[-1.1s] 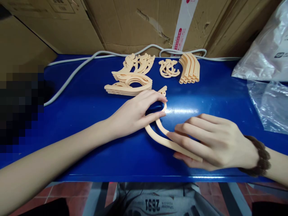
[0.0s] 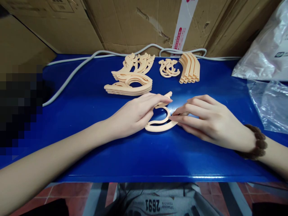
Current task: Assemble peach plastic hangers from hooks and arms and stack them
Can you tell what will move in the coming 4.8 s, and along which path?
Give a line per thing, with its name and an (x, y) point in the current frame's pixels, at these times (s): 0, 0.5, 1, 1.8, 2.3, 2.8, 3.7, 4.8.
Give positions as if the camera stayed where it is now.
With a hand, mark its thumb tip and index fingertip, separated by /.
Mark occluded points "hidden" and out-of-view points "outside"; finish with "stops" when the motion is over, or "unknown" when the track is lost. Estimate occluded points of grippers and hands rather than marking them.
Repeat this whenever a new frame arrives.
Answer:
peach folding hanger: (161, 117) (162, 117) (170, 116) (172, 121) (166, 105) (136, 66) (129, 79) (129, 79)
left hand: (150, 109)/(171, 102) (154, 111)/(172, 107) (155, 107)/(174, 108) (168, 134)/(177, 101) (164, 123)/(170, 88) (139, 86)/(131, 39) (126, 89)/(126, 65) (126, 90)/(127, 67)
right hand: (181, 124)/(172, 119) (183, 119)/(173, 118) (187, 112)/(178, 107) (185, 113)/(179, 109) (188, 100)/(195, 111) (186, 107)/(181, 99) (189, 109)/(172, 101) (190, 106)/(187, 111)

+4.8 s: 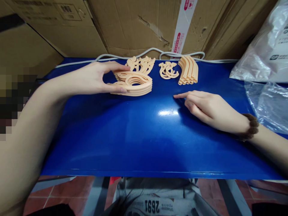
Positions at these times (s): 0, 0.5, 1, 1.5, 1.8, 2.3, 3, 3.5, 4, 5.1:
left hand: (128, 91)/(129, 69) (128, 90)/(129, 69) (129, 90)/(129, 69) (128, 92)/(128, 68) (127, 93)/(128, 68) (129, 92)/(128, 68) (127, 94)/(128, 67) (165, 119)/(176, 104) (165, 125)/(170, 107) (165, 125)/(170, 107)
right hand: (187, 106)/(185, 111) (188, 105)/(177, 104) (188, 106)/(185, 111) (188, 106)/(187, 113) (188, 106)/(187, 111) (187, 106)/(186, 111) (187, 106)/(187, 113) (187, 106)/(184, 111) (185, 106)/(181, 110) (195, 84)/(193, 72)

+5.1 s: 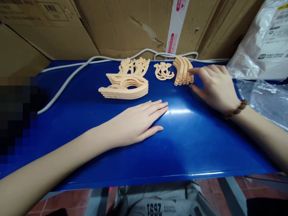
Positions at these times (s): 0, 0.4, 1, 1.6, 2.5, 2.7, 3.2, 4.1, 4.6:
peach hanger arm: (189, 68) (191, 69) (182, 100) (153, 122) (152, 120) (152, 120) (157, 113) (151, 112) (151, 110)
peach hanger hook: hidden hidden hidden (164, 68) (161, 67) (160, 67) (163, 55) (182, 86) (180, 88)
right hand: (191, 84)/(188, 73) (193, 79)/(190, 75) (189, 136)/(179, 130) (177, 146)/(164, 142) (162, 66)/(164, 72) (160, 64)/(167, 71) (169, 54)/(174, 59) (179, 95)/(176, 85) (178, 99)/(173, 86)

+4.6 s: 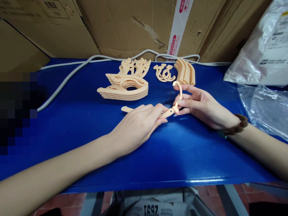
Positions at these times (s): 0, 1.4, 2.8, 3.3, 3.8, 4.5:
peach hanger arm: (149, 113) (150, 114) (150, 128) (150, 129) (149, 130) (146, 131)
peach hanger hook: (180, 91) (183, 93) (172, 92) (171, 93) (172, 94) (169, 94)
peach hanger arm: hidden (193, 71) (193, 71) (193, 72) (198, 69) (211, 78)
left hand: (166, 119)/(167, 115) (166, 121)/(167, 111) (171, 113)/(170, 115) (171, 114)/(171, 117) (171, 115)/(171, 118) (168, 116)/(168, 118)
right hand: (178, 102)/(173, 89) (176, 105)/(177, 84) (195, 76)/(198, 70) (193, 79)/(196, 71) (201, 74)/(203, 67) (206, 72)/(197, 67)

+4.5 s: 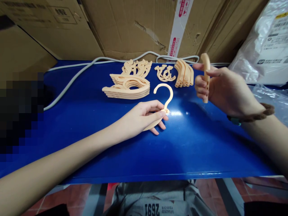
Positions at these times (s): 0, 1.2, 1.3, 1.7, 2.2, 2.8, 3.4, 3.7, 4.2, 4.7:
peach hanger arm: (148, 127) (144, 124) (143, 125) (142, 126) (142, 127) (145, 125) (147, 126) (147, 126) (147, 126) (148, 130)
peach hanger arm: (207, 76) (184, 114) (184, 114) (184, 112) (183, 115) (183, 118) (183, 119) (182, 119) (183, 119) (187, 116)
left hand: (169, 113)/(168, 115) (166, 108)/(167, 109) (166, 108)/(167, 109) (168, 111)/(169, 111) (166, 114)/(167, 113) (167, 110)/(166, 112) (167, 110)/(166, 115) (166, 111)/(166, 116) (166, 113)/(165, 117) (171, 115)/(168, 116)
right hand: (203, 72)/(195, 67) (172, 120)/(175, 120) (172, 118)/(174, 119) (172, 117)/(175, 116) (171, 120)/(173, 118) (168, 119)/(171, 120) (168, 117)/(173, 123) (168, 117)/(172, 123) (168, 120)/(171, 122) (171, 119)/(172, 116)

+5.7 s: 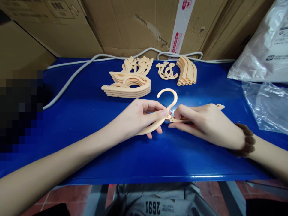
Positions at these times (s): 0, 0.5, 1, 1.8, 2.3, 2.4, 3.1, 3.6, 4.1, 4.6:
peach hanger hook: (173, 96) (172, 91) (171, 94) (174, 100) (171, 95) (170, 94) (170, 92) (170, 91) (168, 93) (172, 95)
peach hanger arm: (196, 117) (191, 118) (190, 117) (189, 118) (189, 118) (189, 119) (188, 118) (186, 119) stops
left hand: (172, 112)/(171, 119) (170, 110)/(171, 112) (170, 110)/(172, 113) (171, 115)/(174, 119) (171, 115)/(169, 119) (170, 114)/(169, 118) (169, 113)/(167, 118) (169, 112)/(166, 117) (167, 111)/(166, 119) (169, 118)/(168, 119)
right hand: (173, 123)/(180, 123) (179, 122)/(179, 119) (178, 123)/(174, 118) (176, 132)/(172, 123) (175, 132)/(172, 125) (175, 129)/(172, 124) (176, 127)/(169, 122) (172, 126)/(170, 124) (170, 127)/(173, 124) (170, 125)/(170, 123)

